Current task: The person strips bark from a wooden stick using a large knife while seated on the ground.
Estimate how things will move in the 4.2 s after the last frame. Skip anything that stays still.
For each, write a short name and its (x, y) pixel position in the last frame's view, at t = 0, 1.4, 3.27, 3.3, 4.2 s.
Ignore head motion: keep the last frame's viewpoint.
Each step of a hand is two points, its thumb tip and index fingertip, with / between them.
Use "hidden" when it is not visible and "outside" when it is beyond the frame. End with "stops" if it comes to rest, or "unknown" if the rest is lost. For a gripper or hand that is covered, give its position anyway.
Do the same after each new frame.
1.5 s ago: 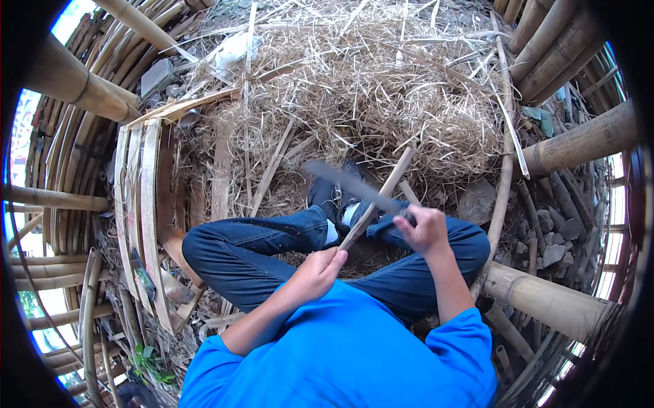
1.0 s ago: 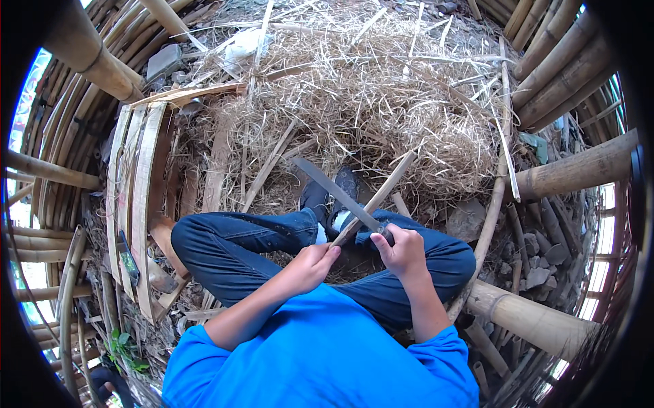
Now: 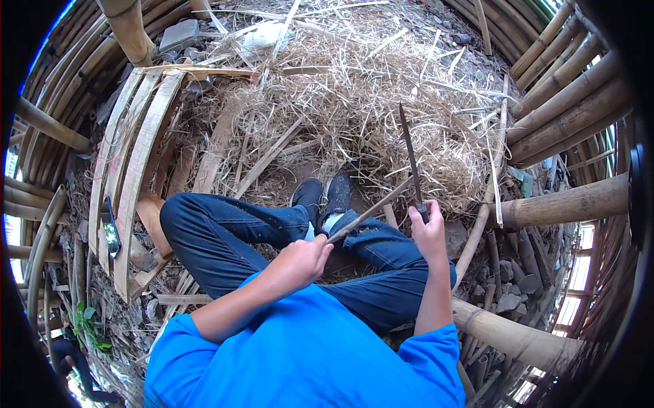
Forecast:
large steel knife with dark handle: (412, 161) (415, 176) (378, 196) (382, 194) (358, 200)
right hand: (413, 202)/(415, 211) (419, 226)/(417, 229) (395, 239)/(396, 238) (397, 236)/(398, 236) (382, 240)/(383, 241)

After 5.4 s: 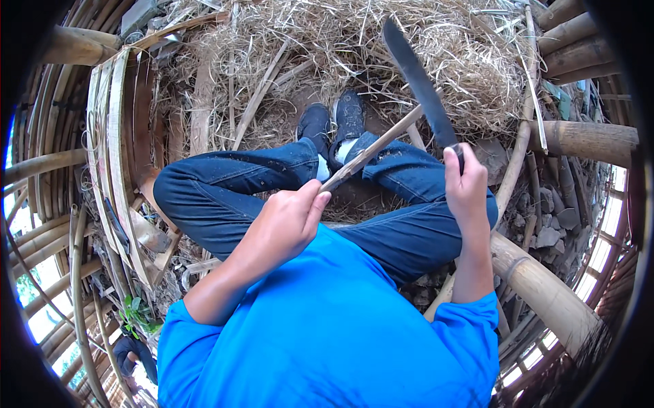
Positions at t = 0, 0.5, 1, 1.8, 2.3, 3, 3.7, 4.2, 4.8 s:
large steel knife with dark handle: (425, 92) (426, 90) (414, 96) (357, 120) (327, 141) (418, 197) (414, 195) (415, 155) (256, 159)
long flat wooden stick: (370, 152) (373, 151) (372, 151) (375, 141) (342, 155) (431, 226) (427, 221) (418, 201) (290, 171)
left hand: (325, 189)/(311, 199) (327, 191)/(313, 202) (329, 189)/(315, 200) (331, 185)/(320, 185) (317, 186)/(311, 194) (396, 239)/(382, 241) (395, 237)/(384, 237) (389, 223)/(376, 226) (269, 224)/(264, 228)
right hand: (440, 152)/(442, 159) (430, 151)/(432, 158) (420, 157)/(422, 160) (377, 184)/(391, 172) (348, 181)/(361, 182) (431, 240)/(434, 248) (441, 236)/(442, 241) (429, 204)/(433, 210) (315, 187)/(322, 185)

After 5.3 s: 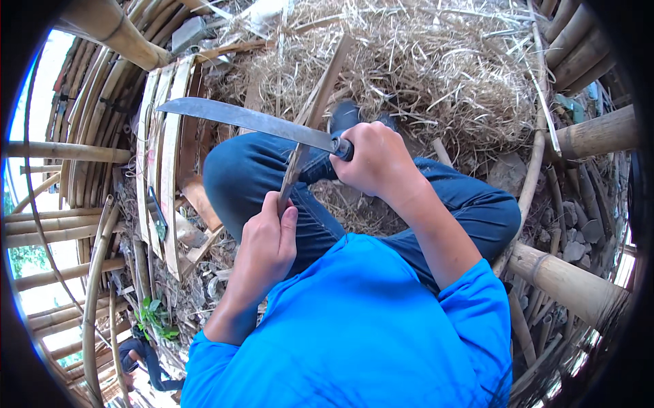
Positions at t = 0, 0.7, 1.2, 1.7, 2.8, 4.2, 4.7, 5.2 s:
large steel knife with dark handle: (261, 122) (270, 159) (285, 160) (312, 114) (322, 52) (364, 22) (386, 31) (257, 135)
long flat wooden stick: (307, 140) (315, 140) (326, 137) (331, 150) (323, 157) (313, 144) (298, 127) (294, 124)
left hand: (292, 204)/(287, 207) (290, 217)/(291, 225) (293, 211)/(308, 231) (308, 225)/(315, 237) (305, 227)/(302, 231) (296, 212)/(301, 229) (278, 193)/(300, 215) (284, 197)/(284, 212)
right hand: (335, 155)/(350, 148) (352, 159)/(367, 145) (367, 163)/(377, 154) (387, 129)/(400, 122) (388, 75)/(400, 78) (405, 49)/(416, 55) (397, 92)/(401, 87) (334, 147)/(344, 133)

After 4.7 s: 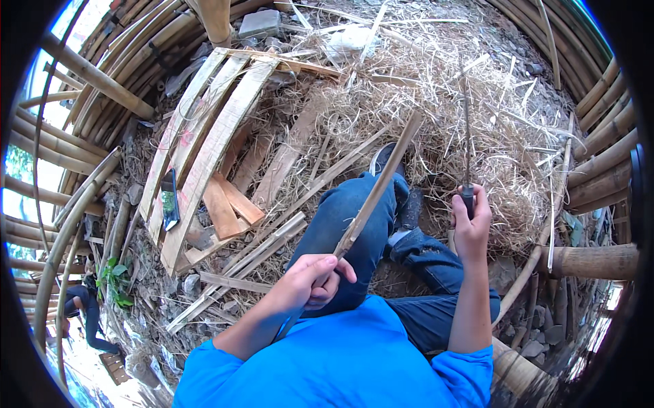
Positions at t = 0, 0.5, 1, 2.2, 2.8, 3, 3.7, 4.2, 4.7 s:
large steel knife with dark handle: (467, 138) (331, 191) (320, 201) (334, 181) (417, 106) (406, 121) (334, 203) (370, 144) (333, 170)
left hand: (334, 254)/(345, 278) (344, 264)/(335, 274) (352, 268)/(342, 272) (349, 261)/(338, 274) (346, 261)/(334, 277) (348, 264)/(339, 279) (351, 258)/(346, 269) (346, 260)/(336, 272) (341, 255)/(335, 268)
right hand: (453, 195)/(457, 190) (397, 232)/(411, 224) (389, 240)/(403, 231) (405, 217)/(415, 209) (436, 156)/(442, 163) (438, 164)/(443, 173) (402, 234)/(414, 227) (424, 193)/(429, 198) (405, 206)/(414, 204)

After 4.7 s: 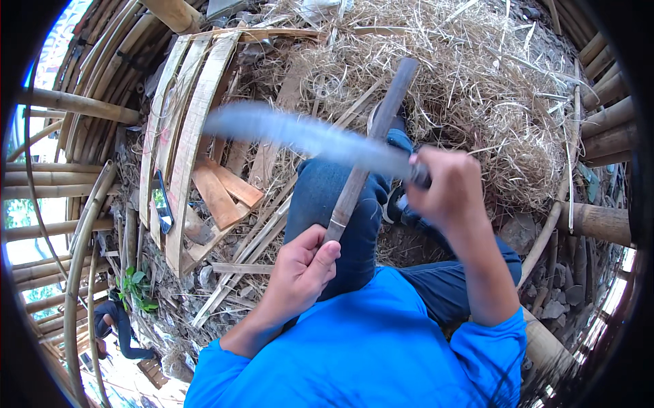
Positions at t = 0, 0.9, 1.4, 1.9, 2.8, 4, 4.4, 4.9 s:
large steel knife with dark handle: (319, 138) (407, 78) (372, 74) (376, 107) (443, 97) (333, 182) (332, 180) (332, 176)
left hand: (337, 240)/(333, 255) (336, 238)/(331, 257) (329, 237)/(328, 255) (326, 233)/(326, 251) (337, 242)/(331, 257) (335, 234)/(332, 248) stops
right hand: (410, 171)/(420, 167) (464, 135)/(467, 140) (444, 123)/(452, 129) (438, 166)/(451, 181) (474, 141)/(479, 142) (409, 208)/(427, 195) (415, 190)/(425, 177) (423, 171)/(431, 164)

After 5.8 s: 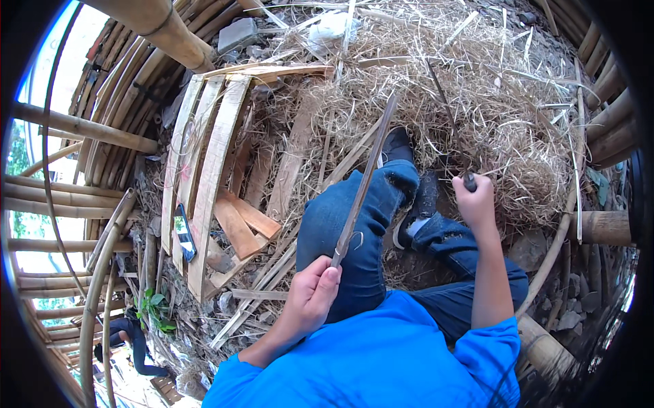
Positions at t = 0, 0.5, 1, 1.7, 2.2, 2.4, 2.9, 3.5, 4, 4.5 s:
large steel knife with dark handle: (450, 117) (320, 229) (392, 117) (454, 149) (310, 207) (305, 221) (309, 222) (310, 222) (316, 208) (323, 202)
right hand: (456, 176)/(463, 190) (397, 238)/(409, 227) (445, 159)/(451, 162) (449, 171)/(453, 179) (377, 249)/(398, 229) (371, 249)/(395, 230) (372, 245)/(403, 227) (373, 236)/(409, 219) (381, 225)/(414, 205) (385, 218)/(418, 196)

